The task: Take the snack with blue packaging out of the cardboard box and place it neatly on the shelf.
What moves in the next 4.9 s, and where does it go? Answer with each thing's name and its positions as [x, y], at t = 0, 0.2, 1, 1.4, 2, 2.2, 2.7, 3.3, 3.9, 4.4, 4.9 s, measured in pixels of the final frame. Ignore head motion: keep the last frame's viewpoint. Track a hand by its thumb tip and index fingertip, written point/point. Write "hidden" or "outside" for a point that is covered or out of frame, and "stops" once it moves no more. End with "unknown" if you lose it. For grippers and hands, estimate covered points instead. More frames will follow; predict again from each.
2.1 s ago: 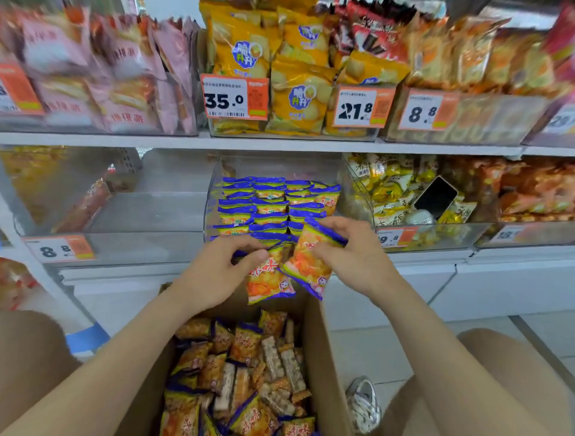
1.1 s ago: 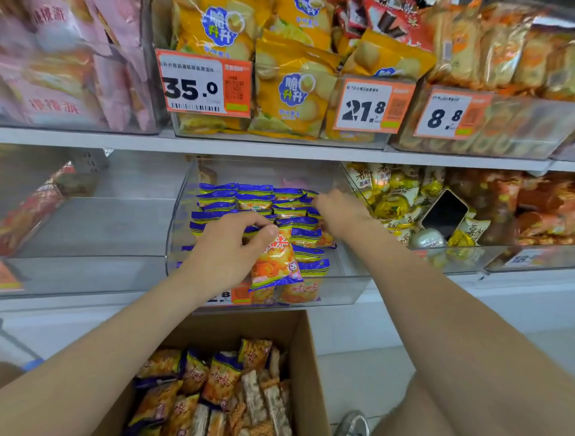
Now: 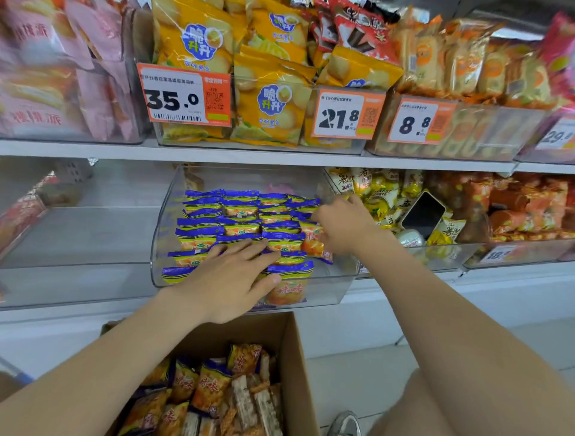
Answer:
blue-edged orange snack packet: outside outside outside outside outside [238, 427] [259, 331] [322, 225] [316, 256] [321, 258] hidden
blue-edged orange snack packet: outside outside outside outside outside outside [164, 384] [251, 253] [261, 256] [331, 216] [319, 268]
left hand: [279, 274]/[283, 248] [278, 275]/[282, 249] [217, 404]/[206, 404] outside outside outside/[192, 416] [211, 311]/[209, 286] [249, 239]/[241, 221] [255, 242]/[252, 223] [280, 251]/[282, 221] [277, 291]/[289, 259]
right hand: [325, 232]/[320, 224] [327, 229]/[319, 223] [271, 398]/[260, 408] outside outside/[208, 424] [226, 405]/[223, 380] [249, 301]/[264, 267] [323, 224]/[331, 211] [312, 248]/[311, 235] [326, 205]/[332, 202] [316, 256]/[317, 242]

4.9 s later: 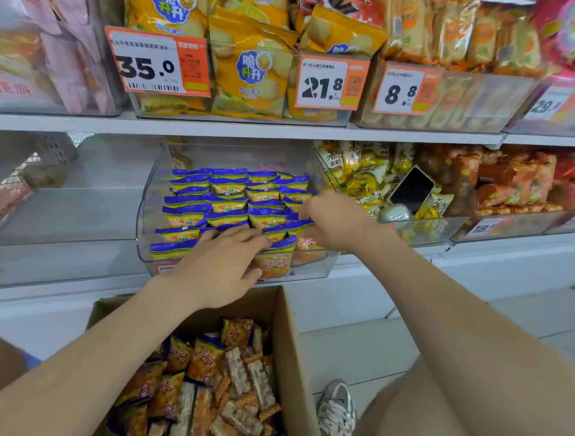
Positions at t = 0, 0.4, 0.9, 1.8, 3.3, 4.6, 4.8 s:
blue-edged orange snack packet: hidden hidden hidden [226, 367] [301, 229] [304, 254] [304, 252]
blue-edged orange snack packet: hidden hidden hidden [186, 407] [233, 269] [249, 292] [249, 291]
left hand: [264, 264]/[276, 233] [254, 267]/[263, 244] outside [198, 360]/[191, 361] [244, 241]/[243, 233] [258, 260]/[256, 263] [256, 258]/[259, 258]
right hand: [303, 230]/[304, 217] [294, 214]/[294, 209] [248, 433]/outside [225, 344]/[220, 339] [297, 220]/[302, 206] [315, 246]/[319, 249] [312, 246]/[306, 245]

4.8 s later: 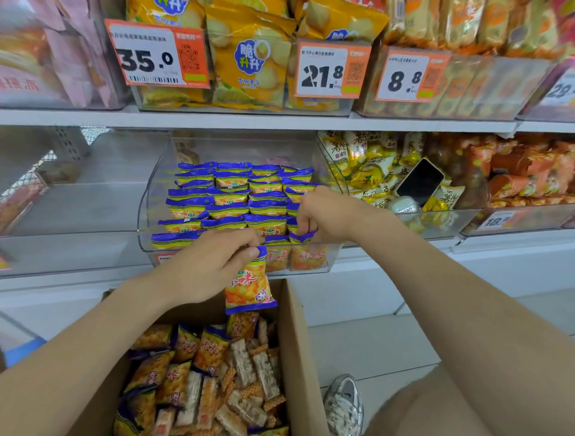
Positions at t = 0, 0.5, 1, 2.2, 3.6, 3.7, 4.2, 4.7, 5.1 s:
blue-edged orange snack packet: [249, 281] [236, 249] [222, 177] [184, 147] stops
blue-edged orange snack packet: hidden hidden hidden hidden outside [201, 420] [159, 359] [208, 244] [224, 232]
blue-edged orange snack packet: hidden hidden hidden hidden outside [150, 435] [137, 359] [152, 307] [172, 248]
left hand: [256, 248]/[260, 250] [234, 205]/[238, 215] [155, 188]/[149, 163] [153, 193]/[143, 191] outside [167, 420]/[147, 413] [142, 339]/[153, 337] [158, 270]/[166, 257] [166, 224]/[170, 222]
right hand: [314, 238]/[308, 237] [239, 259]/[245, 245] [225, 184]/[234, 176] [208, 166]/[218, 166] outside [212, 395]/[204, 381] [171, 317]/[157, 325] [213, 240]/[224, 225] [221, 206]/[247, 223]

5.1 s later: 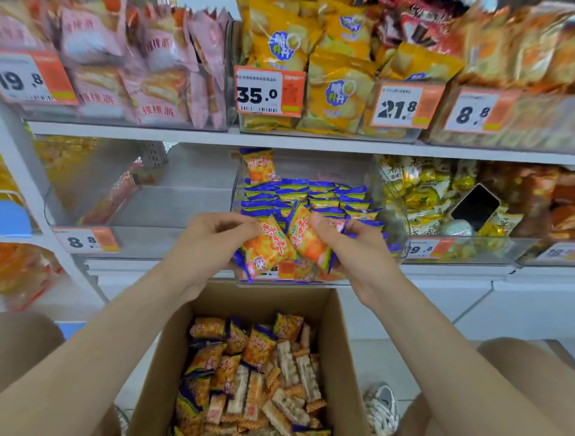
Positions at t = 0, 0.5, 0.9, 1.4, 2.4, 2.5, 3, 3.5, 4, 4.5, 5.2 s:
blue-edged orange snack packet: [313, 236] [300, 202] [271, 171] [258, 174] [255, 160] stops
blue-edged orange snack packet: [264, 246] [238, 230] [238, 208] [249, 214] [263, 179] [256, 184] [257, 182] [257, 174] stops
blue-edged orange snack packet: [259, 347] [259, 347] [259, 347] [259, 347] [259, 347] [259, 347] [259, 347] [259, 347] [259, 347] [252, 357] [276, 317]
blue-edged orange snack packet: [208, 327] [208, 327] [208, 327] [208, 327] [208, 327] [208, 327] [208, 327] [208, 327] [205, 334] [203, 340] [242, 320]
left hand: [261, 226]/[262, 225] [236, 210]/[227, 214] [225, 190]/[223, 196] [242, 190]/[237, 195] [245, 210]/[236, 198] [244, 207]/[235, 196] [244, 208]/[236, 195] [226, 294]/[241, 300] [211, 343]/[225, 316] [200, 357]/[213, 330] [257, 359]/[252, 308]
right hand: [309, 215]/[321, 231] [295, 206]/[306, 197] [273, 176]/[283, 175] [259, 181]/[275, 173] [268, 189]/[275, 178] [263, 193]/[269, 183] [266, 194]/[276, 164] [262, 301]/[259, 314] [272, 344]/[267, 332] [251, 360]/[256, 343] [284, 295]/[282, 305]

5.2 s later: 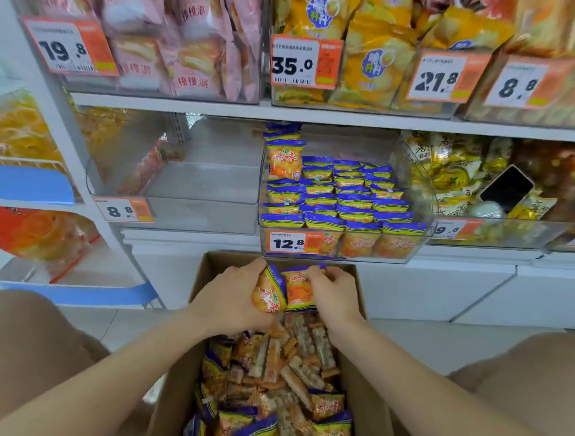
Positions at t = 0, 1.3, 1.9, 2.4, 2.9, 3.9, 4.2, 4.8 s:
blue-edged orange snack packet: [301, 288] [286, 168] [286, 152] stops
blue-edged orange snack packet: [269, 289] [251, 182] [253, 179] [291, 167] [283, 176] stops
blue-edged orange snack packet: [304, 293] [304, 293] [304, 293] [304, 293] [304, 293] [298, 298] [296, 308] [286, 305]
blue-edged orange snack packet: [230, 321] [230, 321] [230, 321] [230, 321] [230, 321] [232, 333] [233, 336] [261, 307]
left hand: [286, 323]/[280, 277] [265, 178]/[247, 166] [266, 176]/[245, 164] [258, 194]/[247, 173] [269, 199]/[256, 184] [242, 323]/[243, 302] [242, 331]/[238, 327] [273, 323]/[265, 299]
right hand: [310, 267]/[307, 277] [281, 169]/[297, 166] [284, 144]/[292, 140] [297, 166]/[314, 159] [285, 172]/[294, 156] [311, 308]/[305, 289] [307, 316]/[304, 298] [290, 300]/[297, 300]

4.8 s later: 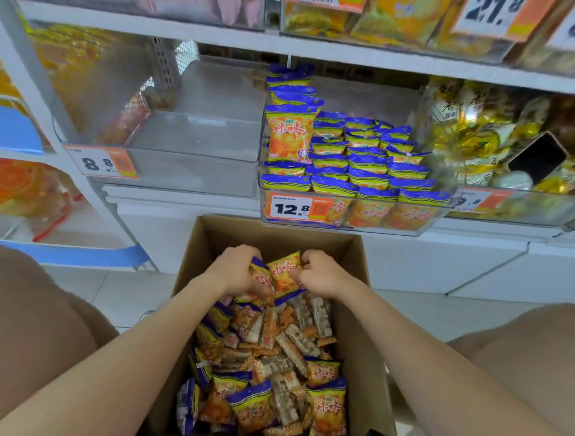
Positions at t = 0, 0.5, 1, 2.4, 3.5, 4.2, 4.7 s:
blue-edged orange snack packet: [285, 274] [297, 237] [311, 135] [291, 127] stops
blue-edged orange snack packet: [259, 275] [252, 245] [235, 146] [295, 163] stops
blue-edged orange snack packet: [245, 320] [245, 320] [245, 320] [245, 320] [245, 320] [245, 314] [269, 306]
blue-edged orange snack packet: [225, 271] [225, 271] [225, 271] [225, 271] hidden [230, 278] [240, 291]
left hand: [271, 293]/[262, 267] [261, 237]/[263, 228] [238, 134]/[228, 115] [259, 162]/[263, 128] [237, 269]/[251, 268] [227, 292]/[233, 286] [232, 297]/[239, 271]
right hand: [290, 269]/[297, 269] [302, 210]/[307, 225] [325, 132]/[335, 140] [299, 159]/[322, 138] [284, 267]/[271, 268] [253, 308]/[260, 305] [278, 298]/[275, 289]

